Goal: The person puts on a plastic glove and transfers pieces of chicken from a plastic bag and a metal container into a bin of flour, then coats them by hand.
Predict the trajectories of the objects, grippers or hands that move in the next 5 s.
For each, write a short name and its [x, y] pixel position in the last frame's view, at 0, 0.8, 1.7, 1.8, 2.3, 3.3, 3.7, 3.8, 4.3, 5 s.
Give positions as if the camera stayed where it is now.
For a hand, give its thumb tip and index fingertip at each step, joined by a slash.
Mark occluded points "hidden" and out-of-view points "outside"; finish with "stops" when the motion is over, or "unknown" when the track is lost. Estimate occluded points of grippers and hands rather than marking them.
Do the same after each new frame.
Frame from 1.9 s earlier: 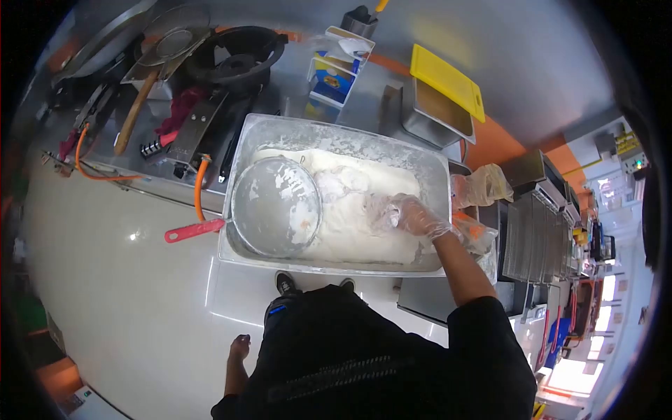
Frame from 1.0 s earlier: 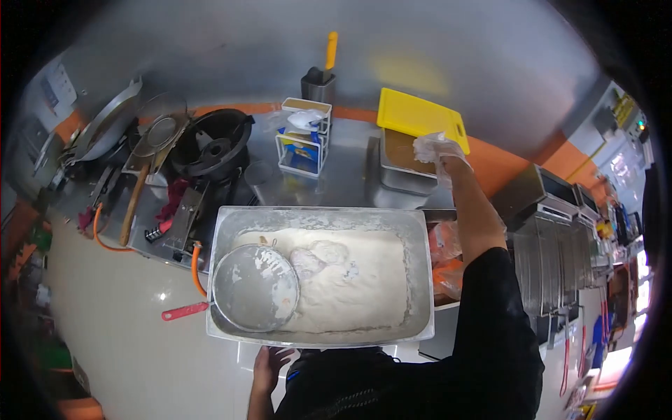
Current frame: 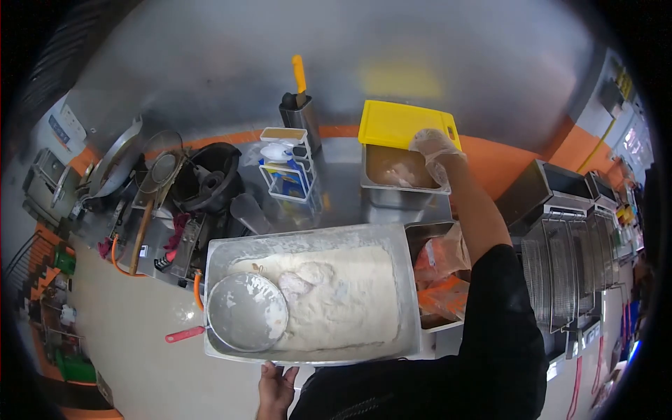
bunch of raw chicken pieces: [304, 278] [298, 274] [320, 274] [325, 273] [332, 272] [338, 269] [345, 253] [350, 255] [401, 153] [400, 174]
left hand: [268, 359]/[272, 354] [266, 387]/[267, 384] [261, 404]/[263, 403] [260, 403]/[263, 402] outside [277, 411]/[276, 411] [274, 407]/[276, 408] [280, 407]/[278, 406] [284, 406]/[283, 409] [291, 401]/[291, 404]
right hand: [418, 152]/[420, 147] [298, 290]/[284, 265] [320, 281]/[319, 269] [326, 279]/[321, 265] [322, 263]/[323, 249] [334, 270]/[326, 253] [356, 257]/[340, 248] [358, 259]/[346, 246] [406, 159]/[399, 152] [409, 162]/[406, 158]

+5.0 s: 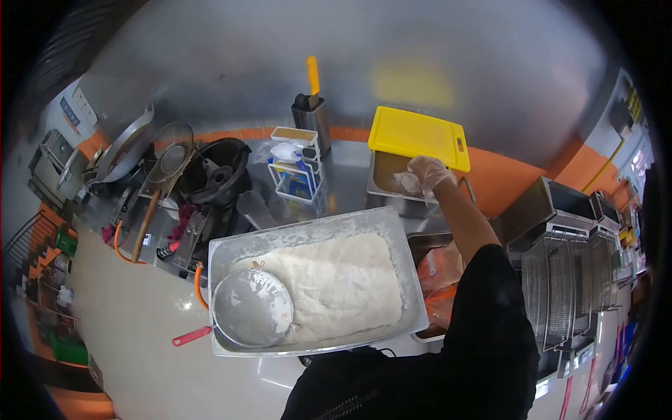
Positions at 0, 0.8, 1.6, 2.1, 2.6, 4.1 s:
left hand: [284, 397]/[284, 401] [286, 402]/[287, 406] [269, 355]/[269, 350] [357, 348]/[345, 339] [314, 357]/[308, 346] [396, 182]/[394, 182]
right hand: [418, 171]/[416, 166] [403, 174]/[406, 172] [354, 207]/[336, 214] [323, 260]/[301, 257] [305, 301]/[310, 262] [426, 278]/[394, 282]

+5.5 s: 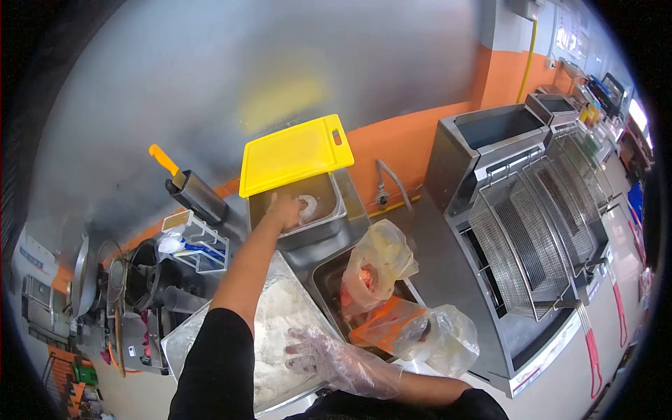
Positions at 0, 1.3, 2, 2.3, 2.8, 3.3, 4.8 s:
wire skimmer: [302, 212] [301, 214] [298, 214] [301, 213] [301, 211] [295, 216] [273, 216]
bunch of raw chicken pieces: [307, 207] [305, 208] [303, 209] [305, 208] [310, 202] [300, 212] [275, 213]
left hand: [298, 211]/[304, 204] [286, 209]/[290, 203] [279, 211]/[275, 208] [283, 208]/[277, 211] [286, 223]/[283, 221] [281, 215]/[281, 214] [255, 213]/[252, 216]
right hand: [316, 328]/[292, 335] [322, 336]/[296, 340] [320, 338]/[295, 344] [321, 340]/[296, 345] [324, 340]/[298, 347] [324, 340]/[294, 347] [288, 357]/[264, 358]

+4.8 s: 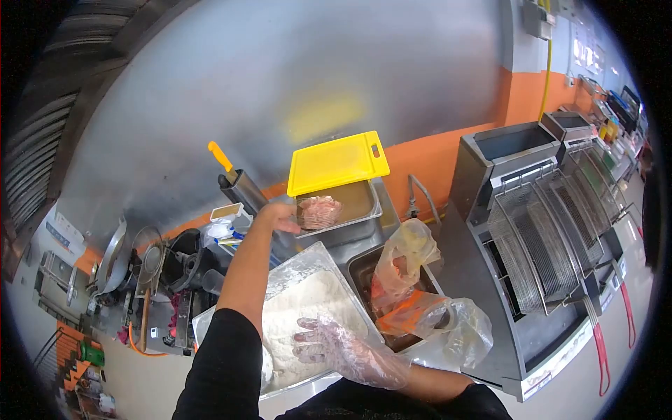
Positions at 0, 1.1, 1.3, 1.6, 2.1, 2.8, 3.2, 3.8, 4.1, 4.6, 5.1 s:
wire skimmer: [317, 213] [317, 215] [315, 215] [315, 216] [318, 216] [317, 214] [310, 192] [309, 197] [305, 197] [303, 197] [289, 163]
bunch of raw chicken pieces: [319, 211] [315, 216] [314, 216] [315, 218] [317, 217] [315, 215] [309, 194] [308, 199] [302, 201] [300, 201] [289, 165]
left hand: [303, 208]/[298, 212] [298, 211]/[298, 210] [295, 210]/[293, 211] [297, 212]/[297, 209] [302, 217]/[303, 212] [302, 201]/[302, 208] [294, 183]/[291, 187] [296, 184]/[295, 187] [289, 184]/[292, 188] [289, 183]/[292, 187] [268, 150]/[277, 157]
right hand: [326, 318]/[301, 325] [312, 338]/[290, 337] [313, 339]/[290, 338] [313, 337]/[292, 337] [316, 333]/[293, 331] [313, 334]/[293, 332] [316, 332]/[294, 332] [321, 333]/[299, 332] stops

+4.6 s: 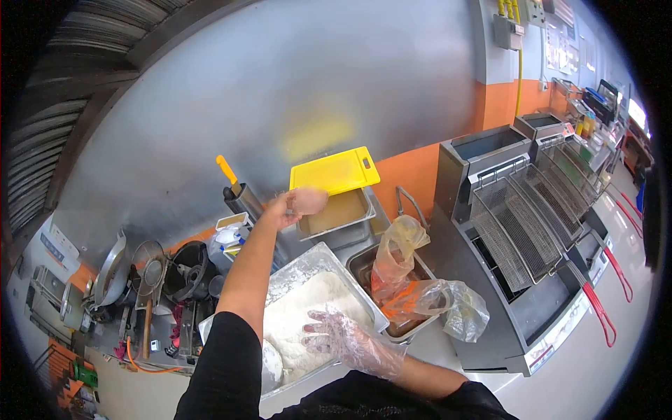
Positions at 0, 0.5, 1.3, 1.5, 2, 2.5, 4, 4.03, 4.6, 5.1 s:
wire skimmer: [307, 202] [294, 172] [307, 191] [311, 207] [308, 211] [282, 220] [285, 279] [284, 278] [327, 212] hidden
bunch of raw chicken pieces: [308, 201] [297, 170] [310, 189] [314, 206] [312, 210] [288, 216] [315, 332] stops
left hand: [294, 188]/[296, 194] [276, 161]/[282, 168] [296, 181]/[299, 183] [297, 193]/[299, 195] [298, 196]/[298, 198] [258, 221]/[260, 212] [263, 281]/[276, 254] [262, 277]/[272, 249] [310, 208]/[316, 210] [199, 303]/[193, 284]
right hand: [332, 311]/[311, 316] [336, 307]/[313, 313] [339, 302]/[316, 307] [339, 301]/[317, 308] [339, 299]/[315, 307] [348, 296]/[325, 302] [360, 288]/[333, 296] [358, 287]/[332, 296] [377, 286]/[352, 296] [310, 281]/[303, 284]

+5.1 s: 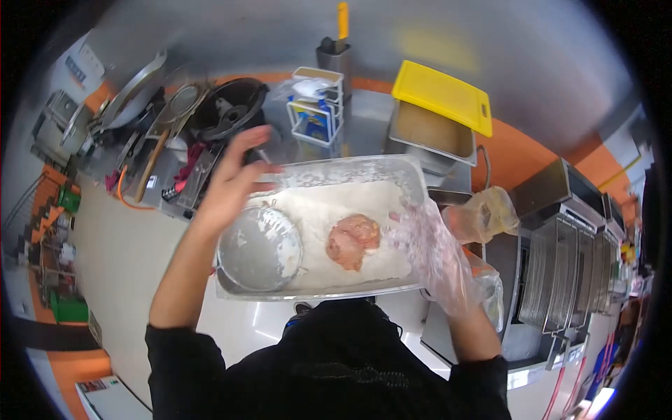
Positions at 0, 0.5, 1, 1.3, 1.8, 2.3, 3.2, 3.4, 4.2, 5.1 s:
round metal sieve with red handle: [259, 250] [274, 246] [265, 219] [256, 217] [255, 215] stops
bunch of raw chicken pieces: [353, 240] [353, 240] [353, 240] [353, 240] [346, 244] [345, 234] [345, 238] [348, 239] [339, 232] [332, 238]
left hand: [262, 164]/[261, 130] [191, 282]/[187, 275] [193, 282]/[184, 282] [196, 275]/[186, 279] [200, 274]/[195, 275] [201, 272]/[197, 274] [169, 283]/[172, 278] [191, 308]/[192, 306] [248, 343]/[250, 343] [249, 340]/[251, 340]
right hand: [429, 207]/[404, 200] [298, 210]/[284, 199] [305, 246]/[294, 225] [299, 266]/[284, 253] [332, 236]/[334, 224] [291, 279]/[278, 270] [365, 237]/[350, 216] [376, 239]/[377, 217] [290, 272]/[278, 249] [338, 261]/[328, 226]

